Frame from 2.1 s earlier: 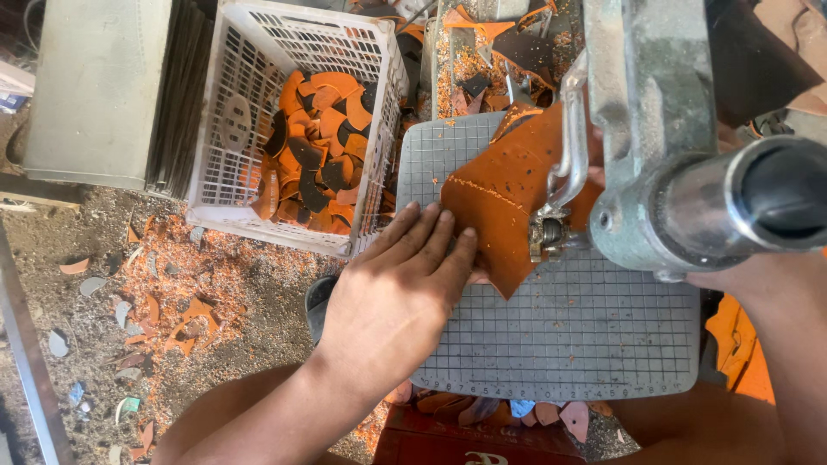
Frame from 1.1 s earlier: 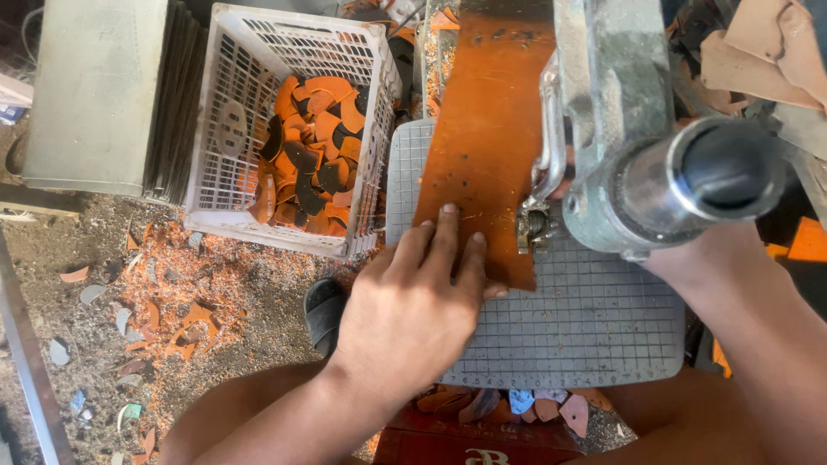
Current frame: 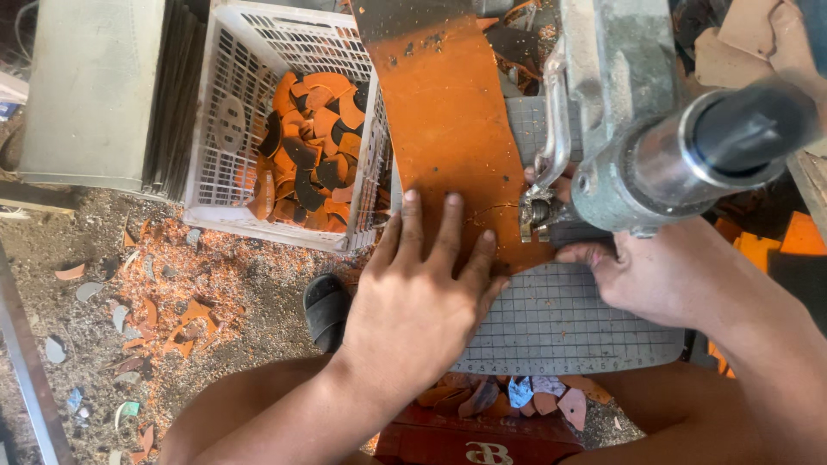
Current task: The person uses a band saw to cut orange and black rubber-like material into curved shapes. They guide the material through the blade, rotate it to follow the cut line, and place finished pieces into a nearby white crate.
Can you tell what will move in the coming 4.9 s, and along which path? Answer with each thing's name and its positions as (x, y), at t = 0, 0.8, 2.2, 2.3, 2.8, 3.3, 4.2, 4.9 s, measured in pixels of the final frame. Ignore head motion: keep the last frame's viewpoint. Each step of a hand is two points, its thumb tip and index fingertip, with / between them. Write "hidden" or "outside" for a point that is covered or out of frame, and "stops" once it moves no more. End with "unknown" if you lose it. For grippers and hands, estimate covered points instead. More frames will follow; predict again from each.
long orange and black rubber sheet: (443, 110) (431, 106) (480, 50) (487, 50) (518, 126) (642, 225) (666, 257) (638, 245)
curved orange rubber cutout: hidden hidden (510, 178) (497, 191) (516, 367) hidden hidden hidden
left hand: (501, 288)/(482, 240) (507, 275)/(492, 236) (502, 219)/(492, 177) (481, 240)/(470, 201) (503, 397)/(477, 379) (476, 287)/(510, 264) (513, 268)/(508, 253) (506, 242)/(494, 237)
right hand: (567, 263)/(571, 222) (556, 251)/(560, 235) (594, 201)/(583, 199) (608, 215)/(601, 214) (596, 293)/(599, 245) (598, 278)/(599, 190) (626, 289)/(702, 189) (584, 283)/(625, 231)

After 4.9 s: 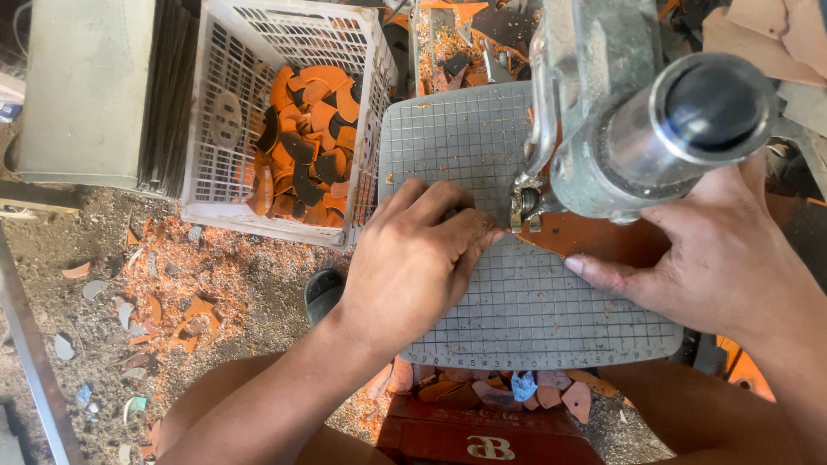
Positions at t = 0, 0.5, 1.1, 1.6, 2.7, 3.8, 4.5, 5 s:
long orange and black rubber sheet: (633, 240) (616, 253) (595, 268) (602, 345) (551, 394) (468, 312) (462, 297) (449, 286)
left hand: (494, 239)/(482, 233) (477, 219)/(478, 208) (473, 186)/(490, 188) (485, 180)/(492, 173) (449, 188)/(455, 136) (468, 404)/(464, 316) (469, 389)/(463, 302) (468, 363)/(469, 279)
right hand: (578, 280)/(620, 224) (558, 278)/(583, 200) (536, 284)/(621, 240) (535, 294)/(595, 186) (527, 339)/(644, 263) (588, 366)/(578, 311) (587, 354)/(577, 304) (601, 324)/(576, 277)

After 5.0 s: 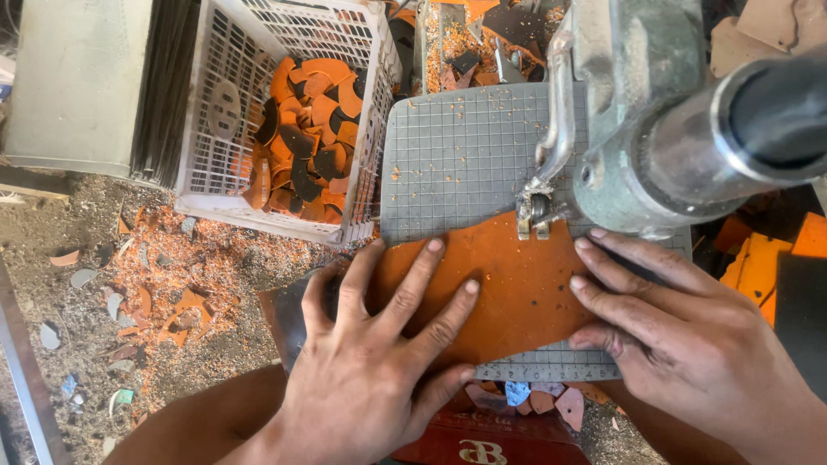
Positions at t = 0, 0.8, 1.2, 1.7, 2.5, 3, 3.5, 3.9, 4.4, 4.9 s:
long orange and black rubber sheet: (452, 294) (445, 256) (446, 232) (446, 200) (459, 144) (478, 110) (510, 95) (501, 94) (521, 91) (541, 111)
left hand: (470, 376)/(473, 288) (465, 342)/(479, 256) (457, 307)/(473, 227) (453, 277)/(465, 187) (442, 213)/(453, 137) (449, 179)/(460, 97) (474, 144)/(472, 49) (474, 218)/(484, 181) (484, 219)/(491, 166) (535, 293)/(505, 282)
right hand: (607, 338)/(582, 289) (584, 308)/(573, 265) (556, 293)/(568, 247) (557, 272)/(566, 234) (552, 279)/(563, 230) (546, 278)/(563, 239) (592, 317)/(571, 238) (576, 268)/(567, 223) (553, 273)/(561, 219) (551, 277)/(579, 220)

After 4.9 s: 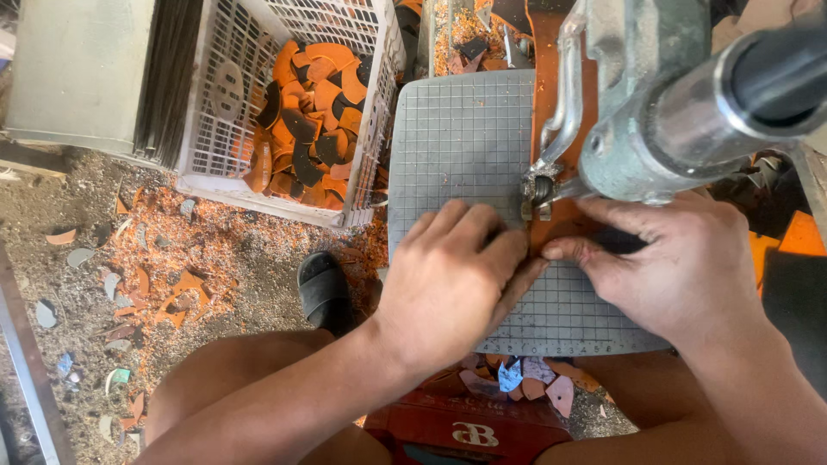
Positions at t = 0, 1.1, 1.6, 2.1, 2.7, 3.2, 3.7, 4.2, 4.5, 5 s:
long orange and black rubber sheet: (549, 90) (569, 97) (571, 92) (559, 81) (542, 65) (474, 113) (430, 178) (424, 183) (420, 184) (416, 207)
left hand: (537, 266)/(509, 255) (502, 242)/(510, 223) (481, 230)/(510, 210) (488, 205)/(517, 181) (475, 272)/(464, 245) (438, 250)/(462, 232) (355, 214)/(282, 152) (356, 288)/(371, 199) (352, 268)/(376, 202) (367, 291)/(386, 222)
right hand: (552, 254)/(581, 199) (570, 241)/(592, 205) (565, 226)/(604, 196) (566, 202)/(592, 189) (582, 357)/(597, 309) (542, 301)/(547, 258) (583, 267)/(587, 246) (580, 240)/(590, 223) (579, 240)/(587, 225) (593, 218)/(589, 207)

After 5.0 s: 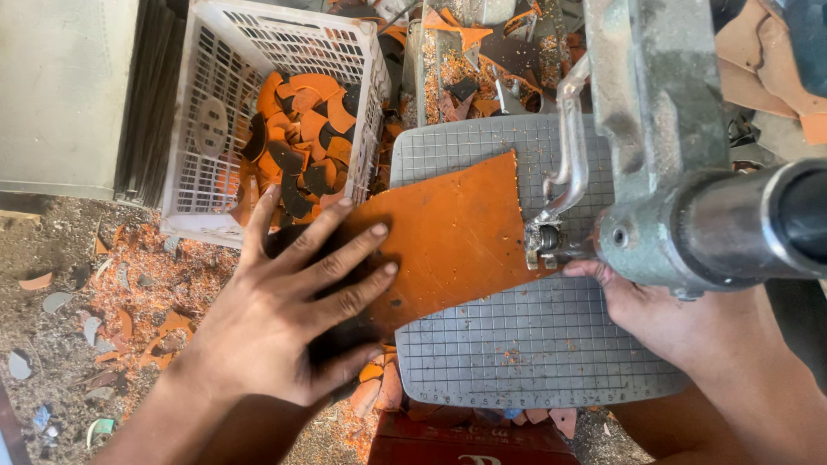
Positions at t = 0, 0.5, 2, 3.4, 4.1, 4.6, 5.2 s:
long orange and black rubber sheet: (420, 256) (420, 290) (457, 326) (581, 386) (580, 374) (593, 367) (591, 347)
left hand: (373, 350)/(391, 277) (419, 410)/(413, 319) outside/(500, 352) (470, 405)/(486, 352) (466, 384)/(486, 339) (481, 372)/(497, 326) (488, 358)/(499, 309)
right hand: (601, 260)/(596, 249) (607, 237)/(607, 209) (595, 182)/(603, 179) outside/(568, 339) (550, 457)/(565, 339) (570, 446)/(580, 323) (574, 424)/(581, 313)

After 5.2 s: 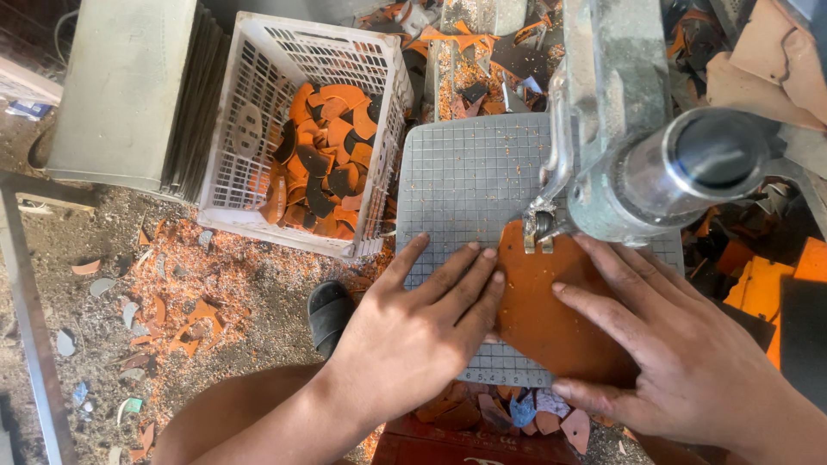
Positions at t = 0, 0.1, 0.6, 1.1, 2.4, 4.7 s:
long orange and black rubber sheet: (575, 316) (575, 313) (584, 300) (590, 301) (592, 278) (613, 267)
left hand: (477, 323)/(489, 278) (483, 325)/(489, 273) (491, 318)/(491, 256) (497, 317)/(494, 255) (502, 293)/(502, 225) unknown
right hand: (559, 391)/(569, 288) (557, 388)/(565, 285) (558, 366)/(562, 270) (560, 362)/(554, 248) (536, 315)/(574, 231) (674, 26)/(648, 28)

